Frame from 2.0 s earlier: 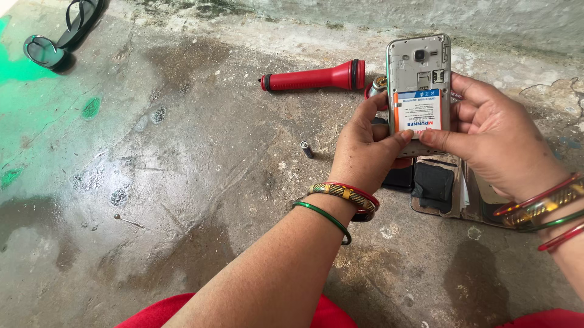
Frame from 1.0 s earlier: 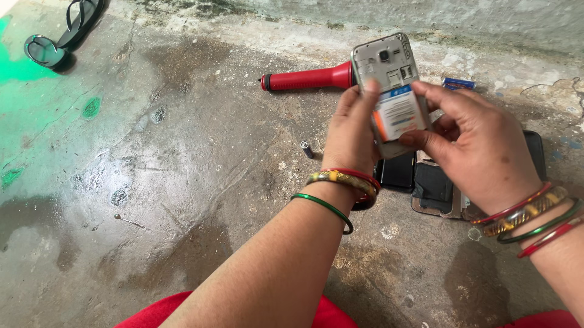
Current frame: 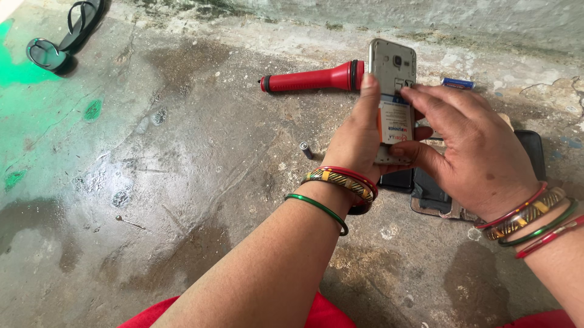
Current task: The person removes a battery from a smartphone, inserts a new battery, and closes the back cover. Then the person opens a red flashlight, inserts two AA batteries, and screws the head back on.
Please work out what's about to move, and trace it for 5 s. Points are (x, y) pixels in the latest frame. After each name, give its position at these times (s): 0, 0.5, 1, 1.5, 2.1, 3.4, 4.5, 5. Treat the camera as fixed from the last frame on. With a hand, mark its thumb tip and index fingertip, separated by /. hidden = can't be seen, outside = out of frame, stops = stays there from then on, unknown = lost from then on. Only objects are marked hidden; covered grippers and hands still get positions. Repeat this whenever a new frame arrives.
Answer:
silver smartphone: (392, 102) (399, 117) (385, 116) (374, 112) (376, 112) (367, 122) (373, 133) (378, 135)
white and orange phone battery: (395, 120) (414, 105) (435, 97) (453, 100) (433, 112) (415, 132) (377, 141) (384, 146)
left hand: (366, 75)/(411, 97) (388, 85)/(422, 102) (364, 92)/(402, 104) (343, 90)/(389, 92) (335, 92)/(381, 94) (326, 99)/(373, 104) (342, 111)/(386, 107) (354, 105)/(387, 119)
right hand: (397, 152)/(404, 94) (428, 110)/(421, 92) (427, 106)/(429, 84) (452, 98)/(442, 91) (442, 109)/(429, 89) (421, 134)/(408, 108) (378, 165)/(366, 127) (387, 173)/(379, 128)

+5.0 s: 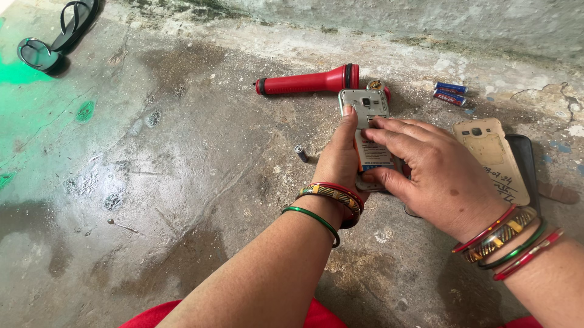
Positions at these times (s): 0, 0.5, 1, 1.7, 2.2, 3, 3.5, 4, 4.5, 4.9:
silver smartphone: (369, 138) (368, 141) (364, 140) (366, 139) (371, 142) (371, 144) (361, 132) (355, 130) (352, 127) (348, 126)
white and orange phone battery: (374, 150) (375, 158) (372, 156) (373, 151) (375, 157) (375, 166) (373, 168) (369, 162) (374, 181) (366, 150)
left hand: (345, 109)/(378, 123) (335, 112)/(375, 123) (339, 112)/(372, 127) (343, 111)/(373, 121) (331, 114)/(381, 118) (330, 117)/(383, 122) (319, 109)/(368, 111) (323, 103)/(376, 109) (321, 107)/(365, 110) (312, 104)/(359, 100)
right hand: (377, 177)/(369, 132) (373, 189)/(364, 140) (381, 177)/(368, 145) (383, 172)/(370, 139) (375, 185)/(379, 122) (375, 193)/(389, 137) (370, 202)/(380, 140) (364, 185)/(377, 138) (368, 181)/(392, 153) (374, 165)/(383, 149)

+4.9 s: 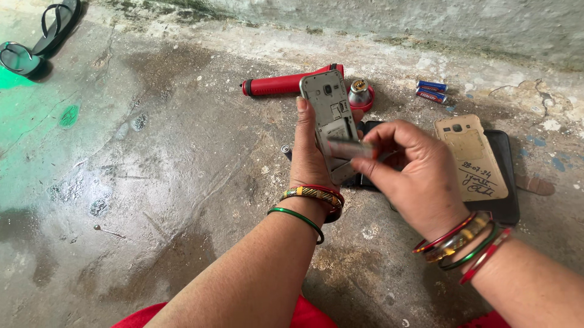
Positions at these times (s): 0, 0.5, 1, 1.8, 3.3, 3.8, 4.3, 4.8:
silver smartphone: (332, 126) (344, 143) (341, 145) (362, 138) (362, 139) (364, 133) (368, 127) (382, 125)
white and orange phone battery: (349, 149) (366, 151) (347, 171) (368, 157) (364, 153) (366, 147) (371, 145) (382, 146)
left hand: (296, 105)/(343, 100) (302, 116)/(349, 117) (299, 119)/(355, 122) (336, 114)/(367, 120) (335, 114)/(367, 123) (327, 113)/(363, 128) (346, 111)/(345, 115) (371, 120)/(371, 120)
right hand: (358, 163)/(365, 148) (356, 164)/(353, 140) (354, 199)/(326, 142) (368, 184)/(358, 141) (363, 177)/(358, 142) (366, 158)/(366, 129) (374, 156)/(370, 132) (392, 135)/(386, 131)

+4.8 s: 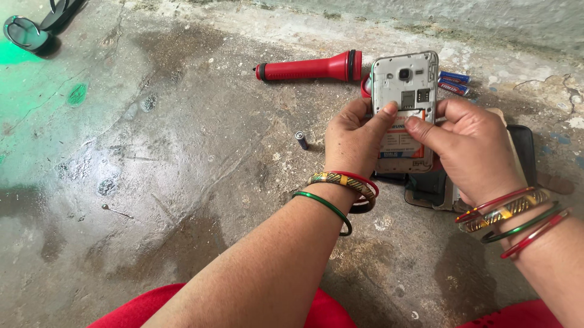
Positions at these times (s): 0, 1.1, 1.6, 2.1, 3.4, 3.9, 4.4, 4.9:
silver smartphone: (403, 113) (411, 101) (430, 82) (383, 103) (383, 109) (382, 126) (364, 127) (375, 137)
white and orange phone battery: (401, 135) (409, 125) (425, 104) (386, 123) (387, 128) (387, 145) hidden hidden
gold phone back cover: (498, 146) (498, 146) hidden hidden (489, 138) (478, 120) (394, 116) (386, 139)
left hand: (392, 107)/(391, 107) (396, 105)/(388, 100) (352, 109)/(364, 115) (379, 97)/(392, 108) (355, 84)/(399, 89) (397, 104)/(404, 122) (371, 94)/(401, 120) (350, 95)/(400, 106)
right hand: (414, 123)/(407, 118) (423, 113)/(414, 102) (447, 99)/(437, 90) (410, 123)/(396, 110) (483, 165)/(519, 110) (482, 117)/(481, 103) (391, 142)/(397, 118) (396, 185)/(394, 95)

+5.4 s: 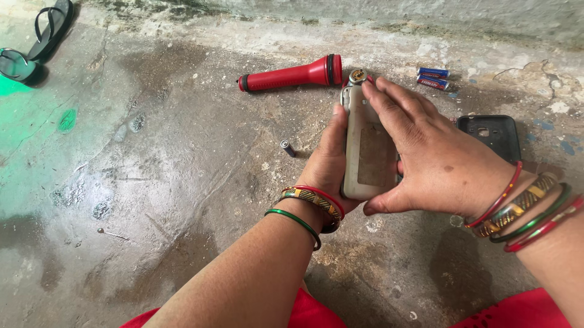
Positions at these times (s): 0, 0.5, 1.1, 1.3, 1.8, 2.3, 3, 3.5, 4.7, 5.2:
silver smartphone: (365, 141) (367, 141) (369, 139) (376, 142) (388, 117) (384, 122) (382, 130) (383, 116) (373, 131) (376, 128)
gold phone back cover: (370, 143) (369, 141) (371, 139) (378, 142) (388, 117) (384, 122) (382, 130) (383, 116) (376, 131) (378, 128)
left hand: (335, 101)/(390, 111) (339, 103)/(386, 108) (388, 139)/(400, 145) (384, 166)/(393, 154) (348, 111)/(346, 119) (339, 107)/(375, 117) (352, 113)/(370, 126) (358, 113)/(349, 97) (347, 103)/(379, 109) (355, 99)/(395, 105)
right hand: (369, 213)/(367, 80) (366, 210)/(368, 87) (371, 205)/(382, 76) (377, 180)/(377, 83) (404, 122)/(409, 96) (407, 121)/(408, 82) (407, 107)/(393, 74) (417, 116)/(411, 77) (362, 193)/(384, 79) (361, 192)/(386, 67)

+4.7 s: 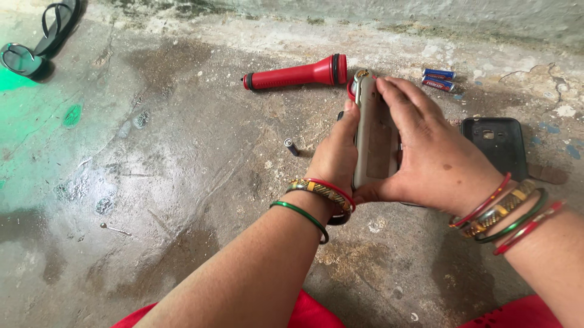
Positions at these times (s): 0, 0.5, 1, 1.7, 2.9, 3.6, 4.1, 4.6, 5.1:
silver smartphone: (376, 132) (379, 129) (337, 103) (344, 130) (385, 87) (379, 83) (373, 87) (390, 95) (391, 114)
gold phone back cover: (379, 132) (381, 129) (338, 103) (345, 128) (385, 87) (379, 83) (373, 87) (390, 95) (391, 114)
left hand: (350, 103)/(382, 110) (358, 99)/(398, 106) (307, 81)/(338, 75) (323, 81)/(334, 91) (381, 107)/(376, 109) (379, 119)/(375, 118) (361, 108)/(359, 101) (371, 113)/(369, 104) (366, 107)/(368, 105)
right hand: (363, 194)/(388, 80) (362, 193)/(390, 68) (347, 161)/(349, 122) (360, 177)/(372, 127) (402, 122)/(401, 103) (416, 107)/(400, 104) (405, 120)/(394, 112) (414, 107)/(402, 108) (416, 102)/(403, 100)

